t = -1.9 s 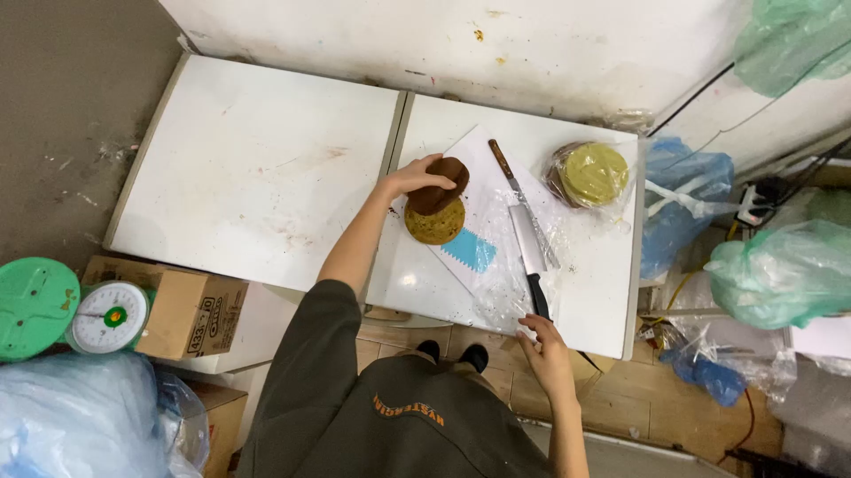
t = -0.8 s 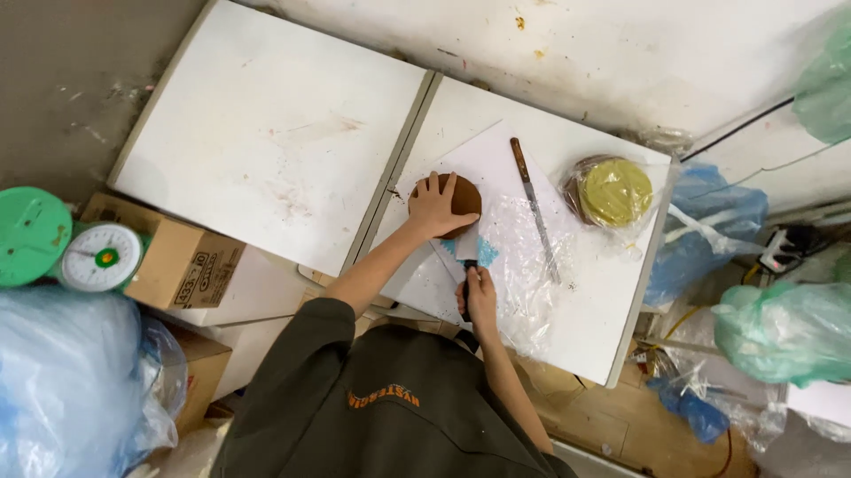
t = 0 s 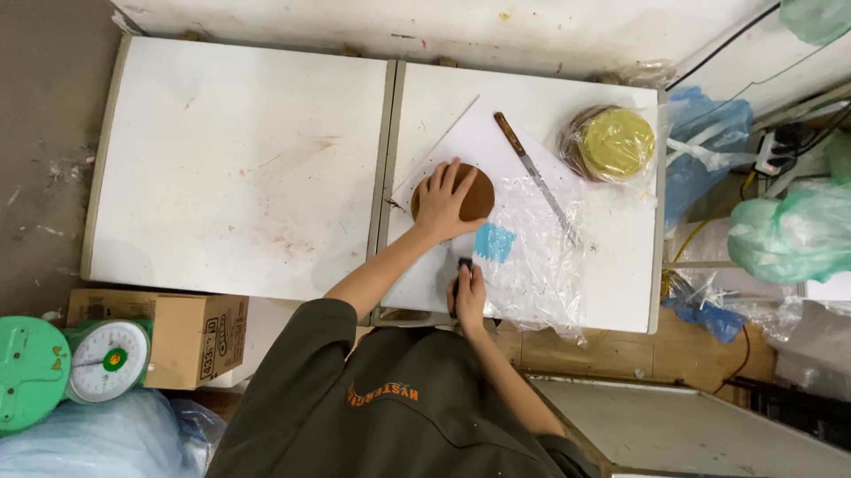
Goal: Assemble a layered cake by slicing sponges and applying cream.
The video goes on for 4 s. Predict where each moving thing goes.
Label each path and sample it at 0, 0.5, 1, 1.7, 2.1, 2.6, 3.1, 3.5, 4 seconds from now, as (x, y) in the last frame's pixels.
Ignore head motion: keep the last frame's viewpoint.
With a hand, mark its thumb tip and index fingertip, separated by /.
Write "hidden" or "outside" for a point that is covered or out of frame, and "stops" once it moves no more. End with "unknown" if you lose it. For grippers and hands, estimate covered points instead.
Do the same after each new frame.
round chocolate sponge layer: (457, 198) (454, 198) (455, 200) (440, 210) (438, 224) (454, 240) (458, 223) (450, 207) hidden
black-handled cleaver: (464, 252) (465, 240) (543, 278) (507, 232) (503, 208) (502, 208) (502, 208) (502, 208) hidden
white paper sheet: (485, 193) (485, 193) (485, 193) (485, 193) (485, 193) (479, 214) (480, 201) (480, 201) hidden
left hand: (483, 225)/(476, 171) (459, 240)/(473, 180) (469, 233)/(472, 174) (443, 237)/(436, 172) (392, 211)/(385, 201) (446, 281)/(425, 219) (434, 257)/(430, 194) (385, 290)/(355, 263) (346, 435)/(306, 453)
right hand: (464, 267)/(458, 274) (470, 252)/(462, 256) (534, 313)/(531, 309) (499, 287)/(515, 259) (511, 262)/(517, 235) (505, 277)/(507, 261) (484, 295)/(485, 272) (449, 303)/(440, 297) (319, 381)/(311, 389)

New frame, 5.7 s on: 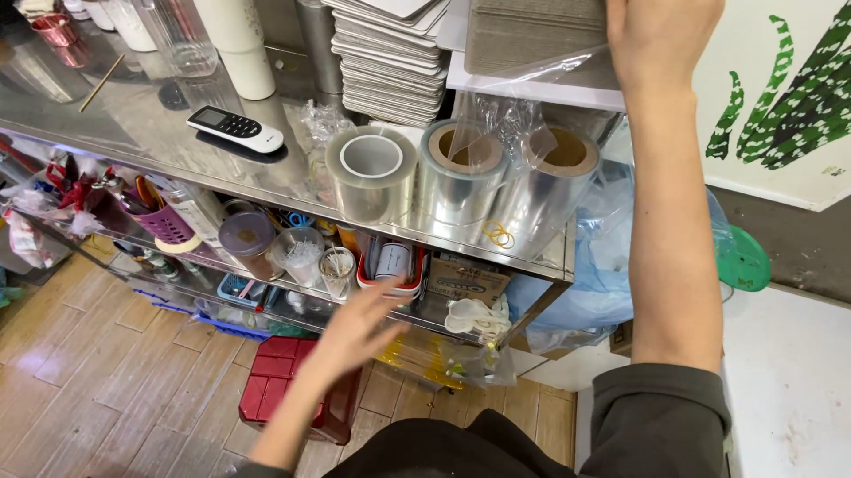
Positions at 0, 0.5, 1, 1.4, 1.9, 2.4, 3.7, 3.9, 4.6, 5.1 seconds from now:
white square cake board: hidden hidden outside (591, 60) (581, 160) outside outside outside outside outside

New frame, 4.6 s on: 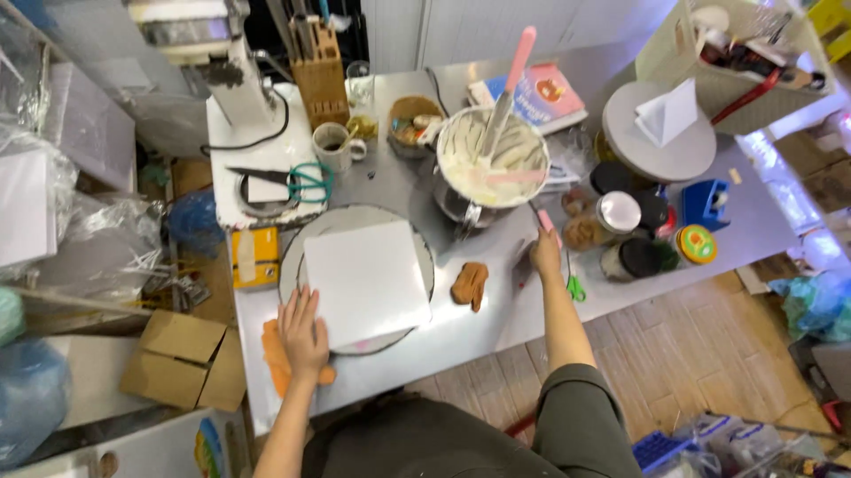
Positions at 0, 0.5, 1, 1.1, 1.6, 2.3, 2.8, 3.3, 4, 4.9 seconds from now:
pink-handled metal icing spatula: (544, 220) (526, 239) (568, 158) (553, 168) (509, 165) (465, 257) (422, 314) (422, 301) (440, 317) (434, 282)
left hand: (320, 318)/(316, 290) (327, 327)/(320, 300) (320, 312)/(314, 284) (322, 312)/(318, 285) (326, 314)/(325, 289) (334, 319)/(328, 295) (340, 324)/(334, 298) (337, 323)/(330, 297) (335, 320)/(326, 294) (334, 317)/(328, 290)
right hand: (538, 242)/(540, 223) (529, 238)/(535, 231) (602, 189)/(601, 195) (575, 176)/(582, 176) (523, 170)/(531, 177) (507, 279)/(487, 256) (468, 321)/(451, 306) (471, 311)/(449, 293) (467, 318)/(453, 320) (463, 294)/(453, 277)

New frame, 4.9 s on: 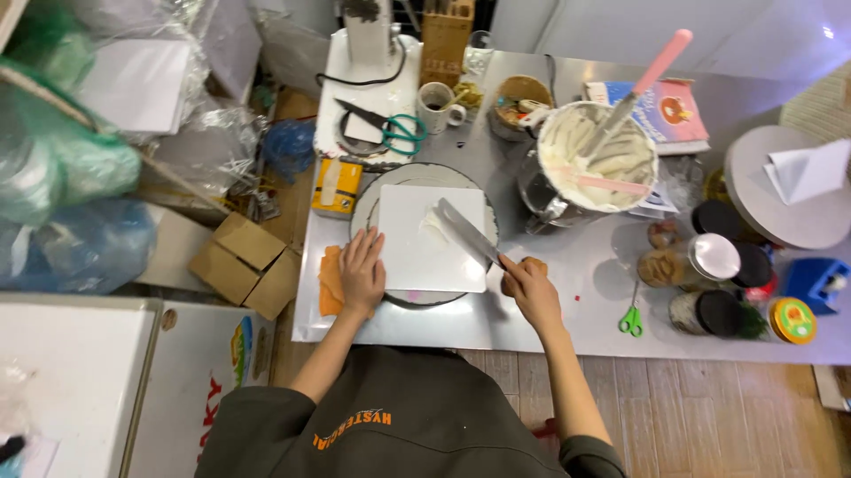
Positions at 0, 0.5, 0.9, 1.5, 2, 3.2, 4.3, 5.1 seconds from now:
white square cake board: (432, 238) (432, 238) (432, 238) (429, 234) (431, 228) (432, 259) hidden (417, 292)
round cake turntable: (424, 234) (424, 234) (424, 234) (421, 231) (425, 221) (426, 254) hidden (408, 290)
pink-handled metal icing spatula: (492, 252) (489, 270) (479, 271) (593, 231) (576, 293) (477, 325) hidden hidden
left hand: (379, 261)/(381, 235) (381, 271)/(382, 244) (381, 272)/(380, 245) (386, 269)/(383, 249) (387, 268)/(387, 249) (394, 295)/(392, 273) outside outside
right hand: (508, 275)/(503, 255) (515, 287)/(506, 270) (498, 290)/(491, 274) (583, 265)/(595, 238) (558, 324)/(573, 310) (485, 297)/(491, 293) (366, 380)/(364, 370) (412, 377)/(409, 370)

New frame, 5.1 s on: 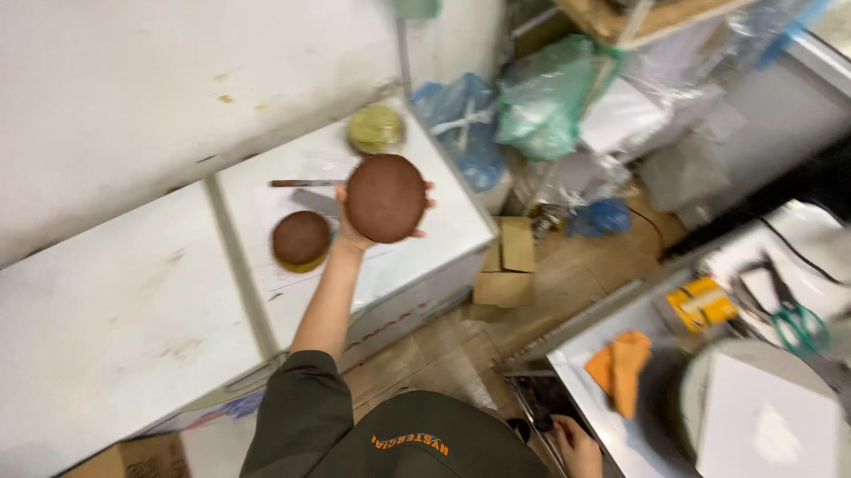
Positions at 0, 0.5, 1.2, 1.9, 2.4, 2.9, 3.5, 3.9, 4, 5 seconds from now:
round chocolate sponge layer: (386, 198) (697, 308) (740, 339) stops
white square cake board: (771, 425) (771, 425) (771, 425) (750, 346) (732, 349) stops
round cake turntable: (765, 417) (765, 417) (765, 417) (752, 339) (734, 342) stops
small pastry brush: hidden hidden hidden hidden outside outside (797, 350) (788, 407) (803, 389) outside
left hand: (336, 184)/(410, 166) (694, 318)/(725, 291) (730, 387)/(779, 358) (712, 353)/(736, 309) (700, 333)/(705, 296) (695, 330)/(700, 298) (673, 305)/(694, 284) (671, 304)/(692, 285) (672, 304)/(692, 284) (664, 306)/(678, 276)
right hand: (557, 425)/(556, 417) outside/(610, 475) (626, 465)/(624, 455) (840, 307)/outside outside outside (781, 358)/(782, 364) (775, 414)/(774, 416) (797, 403)/(796, 407) outside

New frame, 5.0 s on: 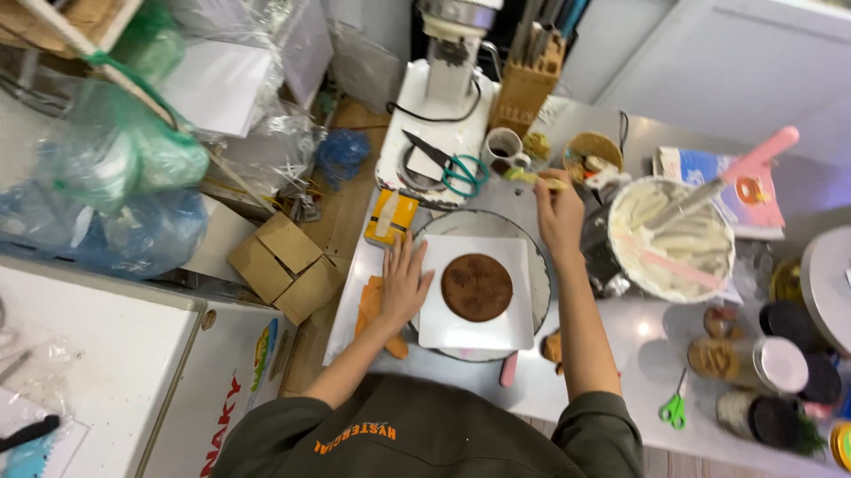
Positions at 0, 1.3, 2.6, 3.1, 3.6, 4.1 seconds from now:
small pastry brush: (529, 177) (524, 124) stops
steel mixing bowl of cream: (662, 242) (652, 203) (666, 199) stops
pink silicone spatula: (677, 268) (677, 268) (744, 205) (732, 206) (556, 279) (658, 284)
right hand: (540, 180)/(542, 175) (632, 282)/(704, 275) (766, 203)/(763, 200) (728, 252)/(721, 246) (569, 321)/(570, 309) (636, 341)/(652, 303)

